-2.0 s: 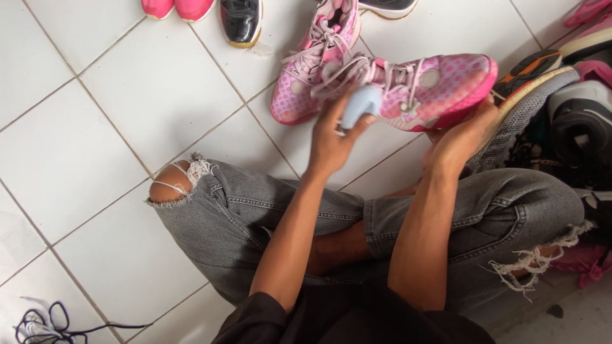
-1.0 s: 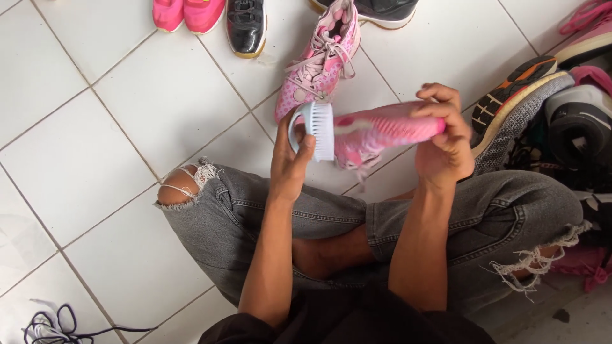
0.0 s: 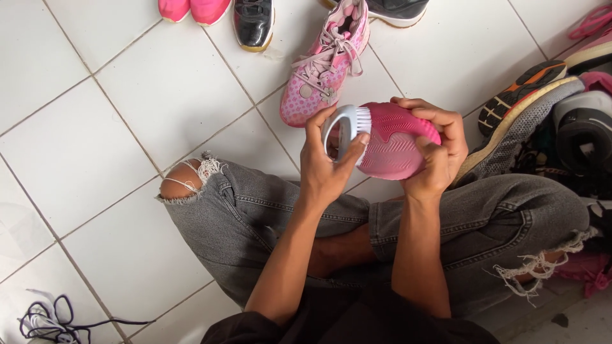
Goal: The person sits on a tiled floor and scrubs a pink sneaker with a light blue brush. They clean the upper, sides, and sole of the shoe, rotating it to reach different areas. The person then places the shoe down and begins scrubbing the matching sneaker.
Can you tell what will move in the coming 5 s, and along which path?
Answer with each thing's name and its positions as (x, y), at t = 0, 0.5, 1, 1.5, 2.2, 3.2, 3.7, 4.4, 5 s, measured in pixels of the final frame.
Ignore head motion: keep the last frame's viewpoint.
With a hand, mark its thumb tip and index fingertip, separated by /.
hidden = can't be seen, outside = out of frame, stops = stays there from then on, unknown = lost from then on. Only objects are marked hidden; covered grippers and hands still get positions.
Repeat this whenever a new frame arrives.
light blue scrub brush: (345, 133) (364, 132) (359, 125) (350, 124) (350, 120) (355, 123) (389, 128) (346, 131) (316, 135)
pink patterned sneaker: (394, 140) (395, 135) (400, 132) (396, 130) (393, 130) (396, 128) (408, 129) (391, 123) (412, 123)
left hand: (365, 139)/(331, 104) (379, 136)/(354, 99) (373, 129)/(353, 95) (366, 122)/(343, 90) (364, 114)/(342, 84) (365, 123)/(344, 88) (407, 145)/(396, 99) (358, 131)/(335, 102) (314, 129)/(297, 112)
right hand: (417, 143)/(413, 115) (438, 118)/(413, 109) (448, 116)/(420, 106) (438, 113)/(413, 103) (438, 113)/(412, 103) (434, 110)/(406, 98) (436, 110)/(406, 97) (437, 102)/(406, 92) (496, 114)/(479, 101)

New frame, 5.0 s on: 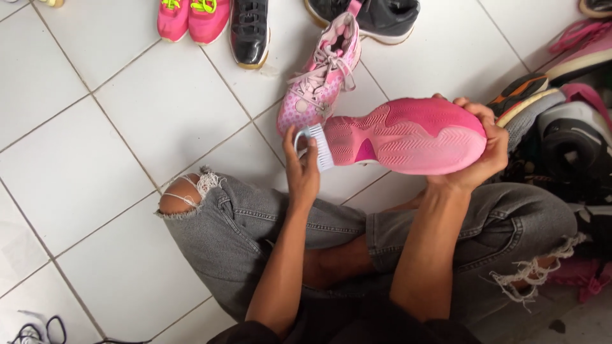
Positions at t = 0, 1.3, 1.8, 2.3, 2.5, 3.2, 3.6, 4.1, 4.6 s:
light blue scrub brush: (314, 148) (318, 145) (336, 149) (321, 144) (334, 146) (328, 143) (328, 141) (334, 139) (323, 150)
pink patterned sneaker: (406, 137) (408, 132) (407, 130) (406, 129) (409, 131) (401, 134) (398, 138) (399, 142) (390, 143)
left hand: (312, 143)/(294, 127) (327, 143)/(314, 125) (349, 155)/(333, 126) (330, 142)/(313, 121) (347, 153)/(328, 125) (340, 146)/(322, 120) (342, 144)/(321, 118) (351, 142)/(324, 114) (338, 145)/(322, 120)
right hand: (485, 127)/(469, 116) (470, 115)/(479, 109) (467, 115)/(475, 109) (464, 115)/(472, 110) (461, 115)/(469, 108) (448, 117)/(457, 106) (445, 119)/(454, 101) (431, 125)/(440, 104) (437, 114)/(436, 96)

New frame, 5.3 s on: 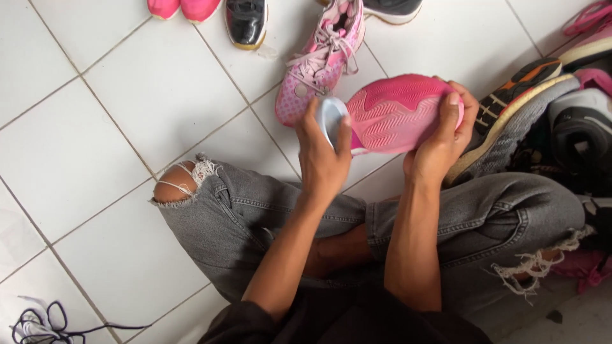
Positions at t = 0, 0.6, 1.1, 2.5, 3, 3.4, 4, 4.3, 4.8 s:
light blue scrub brush: (332, 121) (339, 134) (342, 135) (376, 129) (371, 131) (323, 132) (346, 152) (343, 143) (328, 120)
pink patterned sneaker: (397, 115) (396, 112) (402, 123) (411, 119) (407, 116) (398, 115) (381, 123) (372, 120) (371, 113)
left hand: (348, 120)/(314, 96) (357, 143)/(325, 116) (356, 142)/(333, 112) (389, 145)/(362, 99) (385, 151)/(359, 104) (331, 133)/(315, 106) (349, 156)/(346, 124) (348, 152)/(336, 122) (330, 136)/(324, 100)
right hand: (459, 95)/(456, 85) (467, 100)/(465, 93) (468, 100)/(472, 104) (471, 115)/(464, 96) (469, 116)/(461, 93) (413, 79)/(450, 57) (373, 53)/(397, 64) (385, 68)/(387, 70) (354, 176)/(399, 143)

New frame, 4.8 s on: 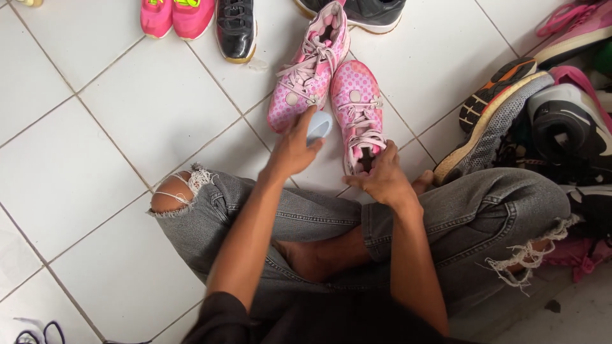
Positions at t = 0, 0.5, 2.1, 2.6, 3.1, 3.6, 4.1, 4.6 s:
light blue scrub brush: (318, 126) (306, 119) (356, 62) (356, 30) outside (238, 110) (268, 126) (287, 118)
pink patterned sneaker: (359, 117) (364, 111) (379, 97) (378, 98) (378, 92) (375, 103) (369, 107) (369, 107)
pink patterned sneaker: (308, 67) (301, 62) (275, 140) (275, 140) (275, 140) (275, 140) (275, 140) (283, 119)
black sneaker with white midsole: (359, 11) (359, 11) (359, 11) outside (287, 19) (277, 27) stops
left hand: (321, 141)/(314, 107) (310, 118)/(306, 92) (341, 43)/outside outside outside (233, 98)/(233, 103) (272, 125)/(264, 122) (294, 121)/(281, 112)
right hand: (346, 177)/(388, 145) (357, 160)/(395, 128) (372, 165)/(381, 145) (370, 169)/(378, 148) (369, 168)/(377, 148) (372, 151)/(389, 143) (336, 163)/(354, 130) (312, 168)/(341, 122)

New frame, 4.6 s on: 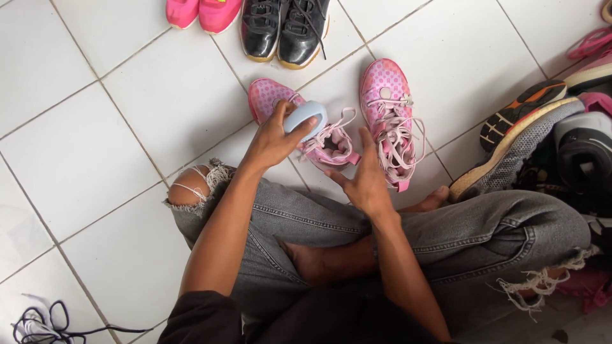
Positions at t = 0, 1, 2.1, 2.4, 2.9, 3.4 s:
light blue scrub brush: (306, 120) (324, 120) (323, 122) (326, 123) (310, 110) (319, 117)
pink patterned sneaker: (301, 120) (330, 124) stops
left hand: (313, 124)/(300, 114) (337, 131)/(316, 114) (329, 129)/(316, 103) (331, 130)/(325, 103) (316, 120)/(306, 94) (319, 127)/(312, 97)
right hand: (327, 173)/(360, 129) (337, 173)/(366, 139) (355, 158)/(367, 145) (356, 155)/(367, 144) (375, 151)/(373, 156) (360, 154)/(367, 154)

